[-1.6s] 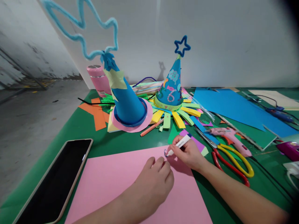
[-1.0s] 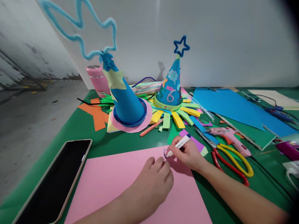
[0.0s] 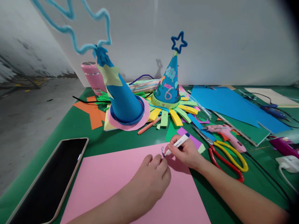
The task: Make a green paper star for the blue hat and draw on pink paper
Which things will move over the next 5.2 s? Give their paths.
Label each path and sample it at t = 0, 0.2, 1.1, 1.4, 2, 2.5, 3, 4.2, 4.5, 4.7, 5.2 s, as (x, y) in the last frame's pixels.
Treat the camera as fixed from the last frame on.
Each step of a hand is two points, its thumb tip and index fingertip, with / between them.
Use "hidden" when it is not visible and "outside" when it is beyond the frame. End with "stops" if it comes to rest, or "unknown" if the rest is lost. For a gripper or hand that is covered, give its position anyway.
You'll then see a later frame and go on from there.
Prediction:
white marker with blue tip: (177, 145) (176, 145) (178, 144) (178, 144) (182, 139) (183, 139) (179, 140) stops
right hand: (168, 146)/(171, 149) (168, 145)/(171, 149) (170, 145)/(173, 149) (170, 145)/(173, 148) (176, 136)/(178, 141) (176, 140)/(176, 141) (172, 141)/(173, 143) (171, 141)/(173, 144) (171, 141)/(174, 143) stops

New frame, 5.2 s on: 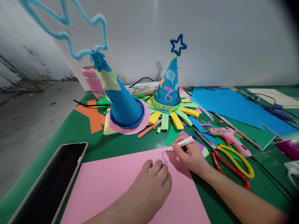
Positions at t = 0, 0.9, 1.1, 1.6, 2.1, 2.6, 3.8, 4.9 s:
white marker with blue tip: (180, 144) (182, 145) (182, 145) (182, 145) (182, 145) (183, 144) (185, 145) (196, 147)
right hand: (173, 145)/(176, 148) (173, 145)/(178, 149) (173, 145)/(178, 149) (173, 145)/(178, 149) (174, 145)/(178, 149) (176, 144)/(180, 148) (177, 144)/(181, 148) (187, 146)/(186, 148)

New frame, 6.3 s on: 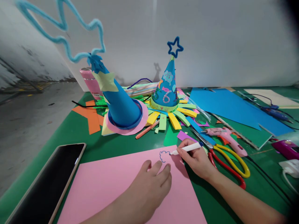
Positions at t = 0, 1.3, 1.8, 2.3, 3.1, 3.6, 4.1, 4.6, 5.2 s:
white marker with blue tip: (186, 149) (188, 148) (188, 148) (189, 148) (199, 146) (193, 150) (185, 156) stops
right hand: (178, 149)/(180, 153) (180, 146)/(182, 150) (180, 146)/(183, 151) (180, 147)/(184, 152) (190, 145)/(189, 146) (186, 150)/(186, 152) (178, 158)/(178, 159) stops

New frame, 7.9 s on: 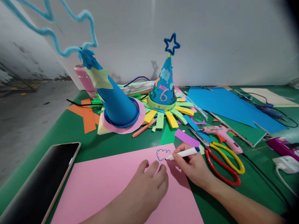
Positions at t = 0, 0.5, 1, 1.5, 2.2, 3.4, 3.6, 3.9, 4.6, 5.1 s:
white marker with blue tip: (183, 154) (184, 154) (184, 153) (190, 151) (186, 155) (187, 155) (187, 154) (188, 153) (187, 153) (192, 150)
left hand: (160, 196)/(165, 177) (160, 194)/(166, 176) (160, 195)/(166, 177) (159, 195)/(166, 176) (159, 194)/(168, 176) (158, 197)/(168, 175) (159, 196)/(167, 175) (160, 195)/(168, 176) (161, 200)/(168, 175) (169, 194)/(169, 179)
right hand: (174, 154)/(176, 158) (174, 154)/(176, 157) (175, 153)/(177, 157) (183, 151)/(183, 153) (179, 156)/(179, 156) (179, 155)/(180, 157) (179, 155)/(180, 157) (180, 153)/(181, 156) (180, 152)/(180, 155) (185, 149)/(183, 148)

